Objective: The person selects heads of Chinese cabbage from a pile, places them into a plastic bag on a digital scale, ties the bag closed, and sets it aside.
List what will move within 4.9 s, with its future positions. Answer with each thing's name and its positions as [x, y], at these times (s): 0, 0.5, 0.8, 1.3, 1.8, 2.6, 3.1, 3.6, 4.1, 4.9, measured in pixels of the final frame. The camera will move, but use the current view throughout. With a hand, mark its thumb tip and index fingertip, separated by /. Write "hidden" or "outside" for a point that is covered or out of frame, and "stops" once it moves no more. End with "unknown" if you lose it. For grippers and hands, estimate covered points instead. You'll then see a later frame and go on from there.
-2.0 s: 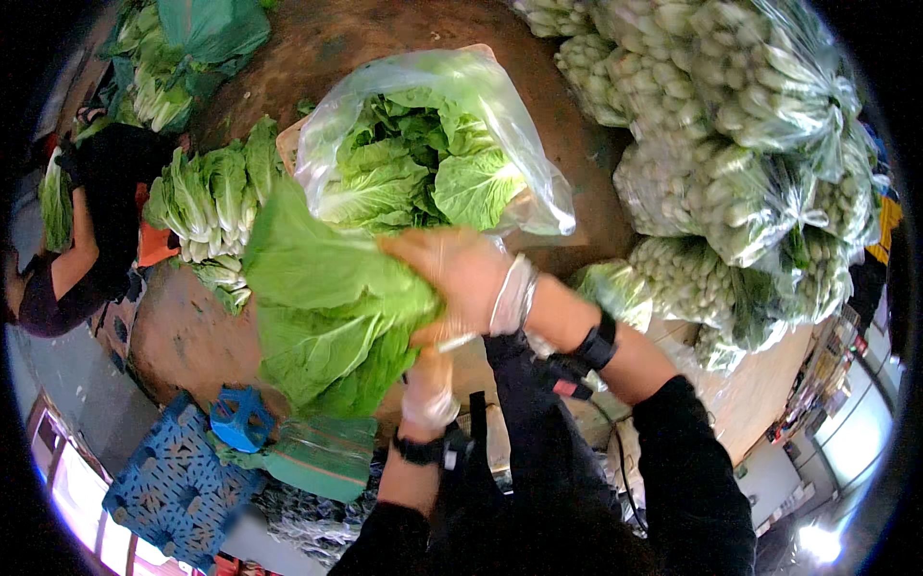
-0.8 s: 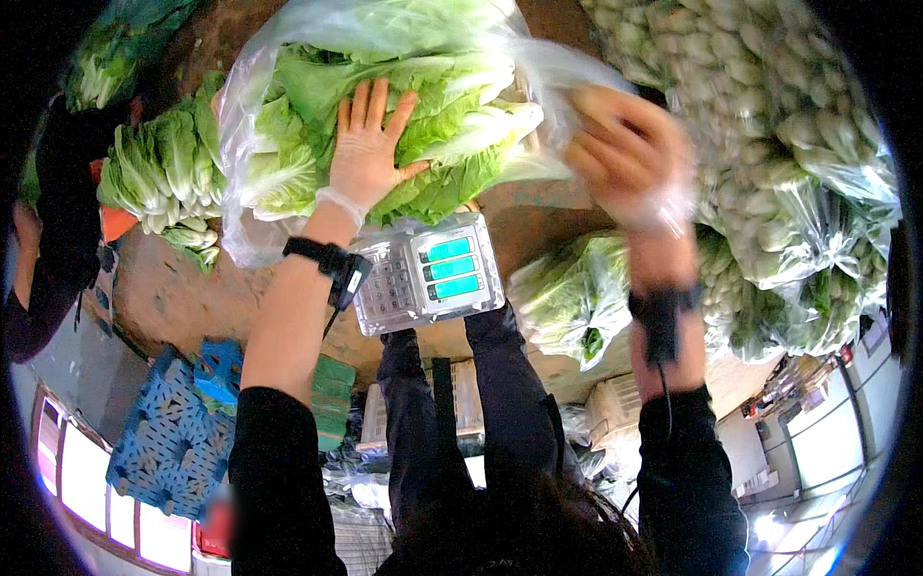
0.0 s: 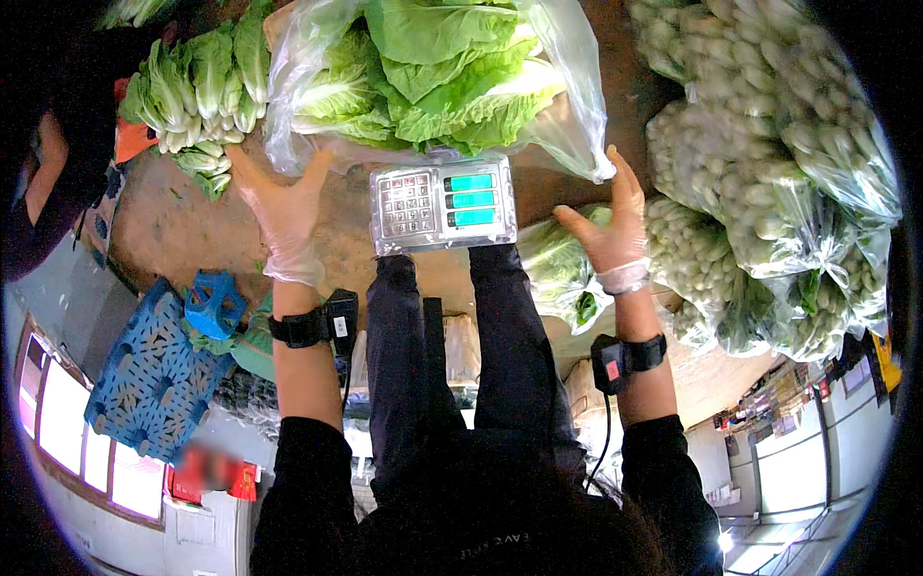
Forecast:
clear plastic bag of Chinese cabbage: [433, 75] [402, 70] [212, 130] [335, 44] [342, 27] [414, 38] [357, 5] [355, 2] [390, 29] [422, 32]
left hand: [325, 150]/[237, 141] [252, 160]/[254, 163] [88, 319]/[122, 292] [259, 182]/[286, 150] [354, 181]/[364, 160] [310, 84]/[309, 91] [247, 56]/[286, 56] [333, 102]/[346, 26] [298, 28]/[298, 17] [323, 3]/outside
right hand: [564, 209]/[615, 149] [601, 98]/[591, 121] [875, 177]/[843, 199] [342, 194]/[313, 136] [313, 208]/[348, 148] [501, 114]/[506, 131] [498, 43]/outside [337, 67]/[305, 40] [381, 128]/[362, 128] [351, 149]/[367, 155]

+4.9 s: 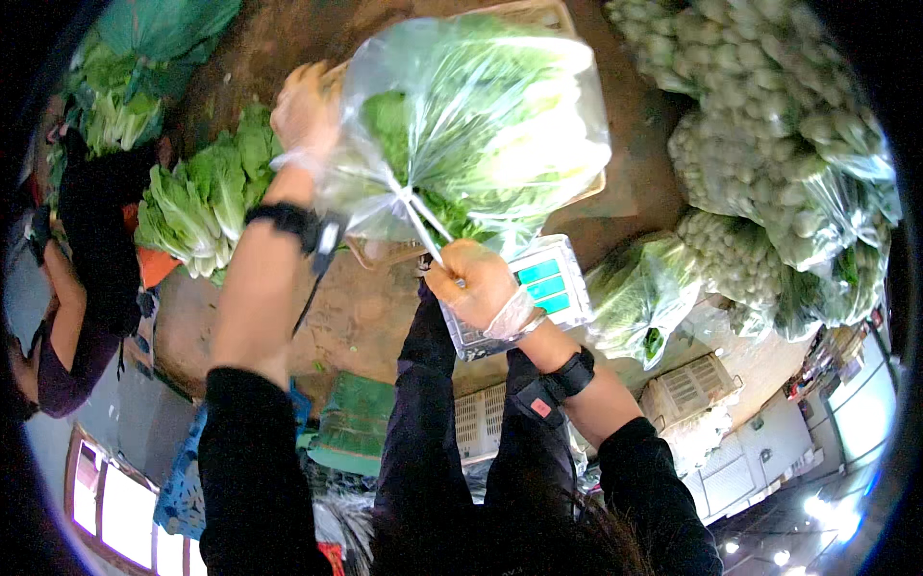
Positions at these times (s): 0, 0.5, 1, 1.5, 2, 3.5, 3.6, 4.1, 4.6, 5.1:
clear plastic bag of Chinese cabbage: [469, 130] [529, 149] [780, 352] [777, 346] [732, 334] [626, 221] [618, 217] [587, 201] [609, 205] [606, 212]
clear plastic bag of Chinese cabbage: [642, 295] [642, 295] [642, 295] hidden hidden [630, 294] [627, 292] [625, 292] [626, 287] [611, 283]
left hand: [342, 105]/[328, 71] [174, 257]/[159, 218] [318, 425]/[297, 399] [408, 482]/[402, 471] [604, 319]/[579, 305] [652, 278]/[665, 243] [644, 265]/[632, 241] [619, 253]/[606, 246] [632, 266]/[619, 258] [631, 266]/[619, 268]
right hand: [434, 279]/[450, 281] [589, 308]/[543, 318] outside/[770, 561] [802, 467]/[795, 466] [733, 416]/[727, 420] [635, 313]/[642, 316] [628, 316]/[629, 320] [647, 336]/[645, 338] [647, 315]/[646, 317] [633, 317]/[633, 318]

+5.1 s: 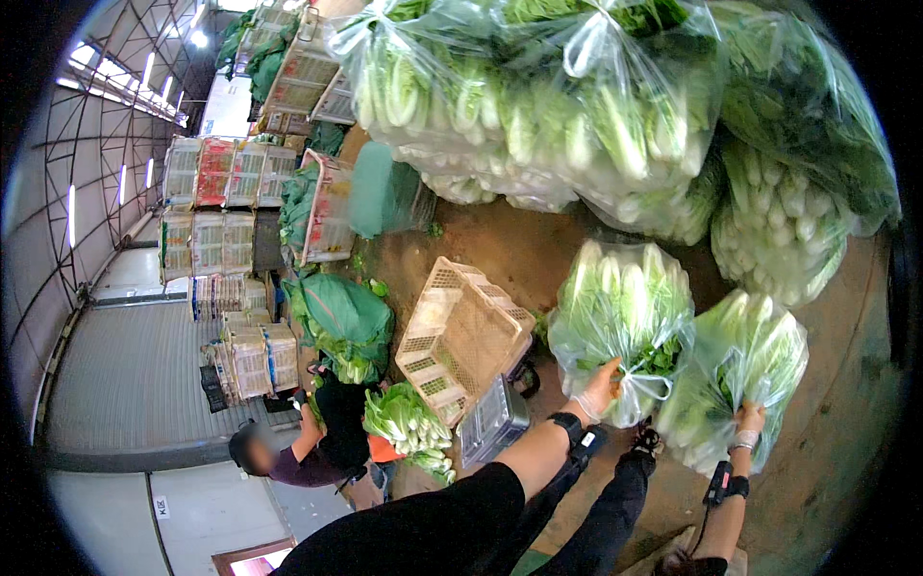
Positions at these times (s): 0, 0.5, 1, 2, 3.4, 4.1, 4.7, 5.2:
clear plastic bag of Chinese cabbage: [620, 324] [621, 325] [637, 334] [629, 323] stops
clear plastic bag of Chinese cabbage: [733, 377] [739, 376] [755, 378] [741, 383] stops
stack of flat plastic bags: hidden hidden hidden [397, 80] [397, 80] [397, 80] [369, 75] [367, 66]
left hand: [617, 357]/[621, 365] [618, 348]/[622, 368] [671, 374]/[667, 389] [386, 525]/[393, 520] [295, 290]/[296, 293] [307, 184]/[308, 188] [334, 108]/[338, 102] [348, 78]/[352, 74]
right hand: [746, 400]/[748, 400] [696, 396]/[718, 374] [712, 417]/[717, 374] [459, 528]/[486, 524] [323, 269]/[335, 272] [408, 102]/[414, 100] [358, 90]/[359, 89] [355, 80]/[356, 81]

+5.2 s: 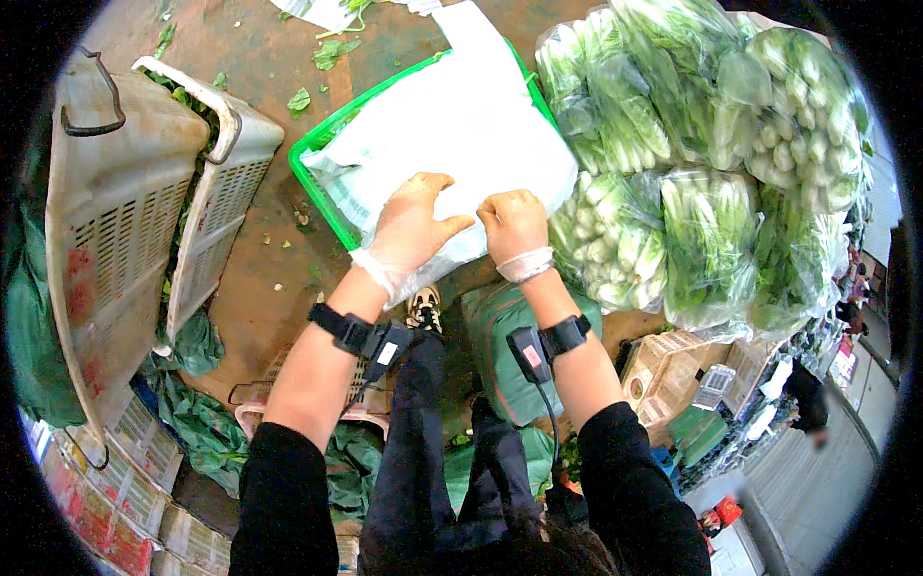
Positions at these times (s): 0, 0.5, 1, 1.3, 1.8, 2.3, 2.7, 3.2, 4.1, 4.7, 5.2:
stack of flat plastic bags: [447, 151] [468, 159] [467, 151] [473, 161] [473, 159] [459, 164] stops
translucent plastic bag with handles: hidden hidden [476, 186] [479, 190] [282, 153] [453, 387] [615, 417] [692, 525] [639, 564] [642, 551] [657, 551]
left hand: [451, 208]/[450, 191] [440, 244]/[438, 231] [502, 218]/[497, 216] [456, 184]/[459, 188] [306, 241]/[316, 251] [499, 514]/[495, 506] [614, 439]/[607, 426] [649, 544]/[662, 542] outside/[632, 572] [631, 556]/[629, 555] [642, 562]/[646, 556]
right hand: [489, 210]/[491, 211] [529, 223]/[528, 229] [487, 220]/[488, 219] [515, 228]/[514, 226] [434, 240]/[437, 204] [488, 391]/[475, 390] [520, 504]/[533, 475] [689, 539]/[681, 525] [626, 573]/[624, 565] [628, 564]/[627, 560] [650, 556]/[646, 554]

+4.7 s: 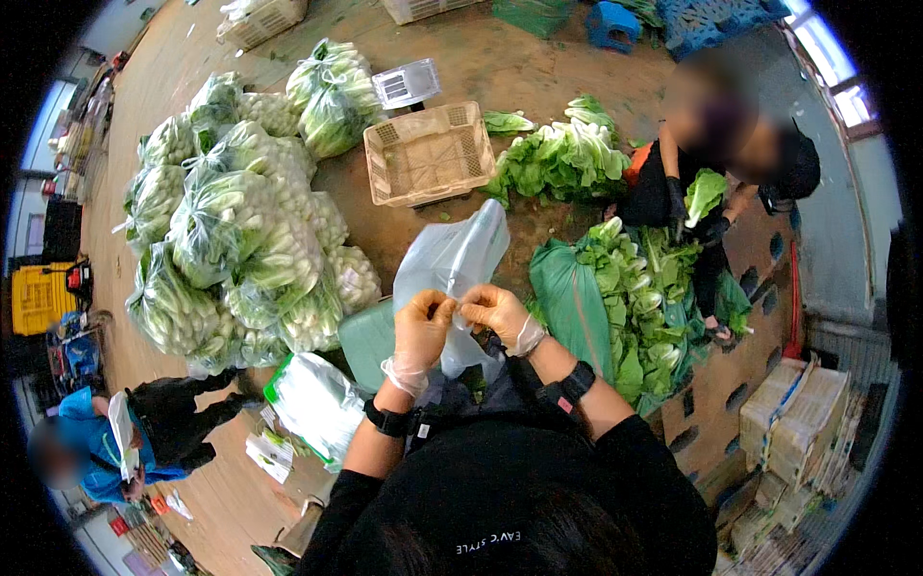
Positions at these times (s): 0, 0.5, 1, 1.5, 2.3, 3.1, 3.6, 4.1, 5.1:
translucent plastic bag with handles: [450, 274] [488, 205] [437, 140] [418, 119] [389, 119] [409, 145] [440, 123] [434, 140] [444, 166]
left hand: [451, 303]/[448, 308] [482, 252]/[474, 245] [382, 144]/[381, 151] [330, 129]/[329, 114] [328, 81]/[331, 74] [331, 157]/[335, 154] [368, 127]/[365, 117] [435, 137]/[434, 130] [411, 142]/[406, 136]
right hand: [461, 307]/[460, 307] [476, 232]/[475, 242] [392, 134]/[392, 147] [430, 95]/[432, 96] [428, 95]/[432, 87] [512, 110]/[511, 114] [448, 119]/[443, 101] [444, 152]/[443, 144] [469, 138]/[477, 146]

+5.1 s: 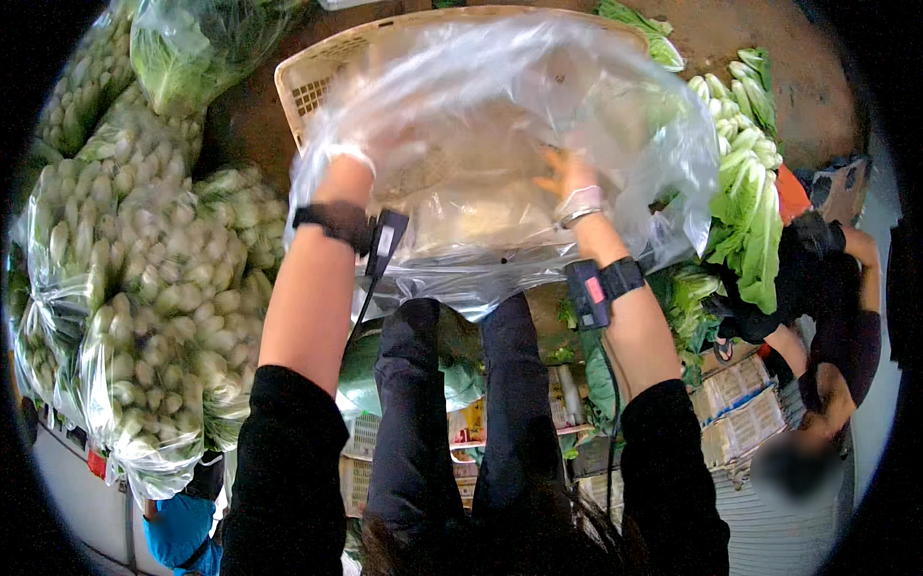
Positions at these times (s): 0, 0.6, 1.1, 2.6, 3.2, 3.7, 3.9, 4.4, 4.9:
translucent plastic bag with handles: [498, 158] [485, 166] [470, 167] [510, 146] stops
bunch of Chinese cabbage heads: hidden hidden [729, 195] [713, 193] [688, 176] [682, 178] [679, 173] [749, 322] [399, 294]
left hand: [416, 104]/[398, 74] [393, 134]/[402, 107] [404, 163]/[416, 144] [708, 181]/[680, 126] [694, 161]/[672, 144] [683, 155]/[667, 148] [673, 147]/[662, 146] [745, 360]/[755, 273] [512, 259]/[474, 227]
right hand: [590, 139]/[590, 135] [528, 135]/[528, 91] [454, 173]/[458, 149] [737, 199]/[742, 202] [701, 170]/[707, 161] [695, 164]/[692, 150] [694, 157]/[691, 140] [718, 339]/[716, 314] [471, 276]/[442, 256]

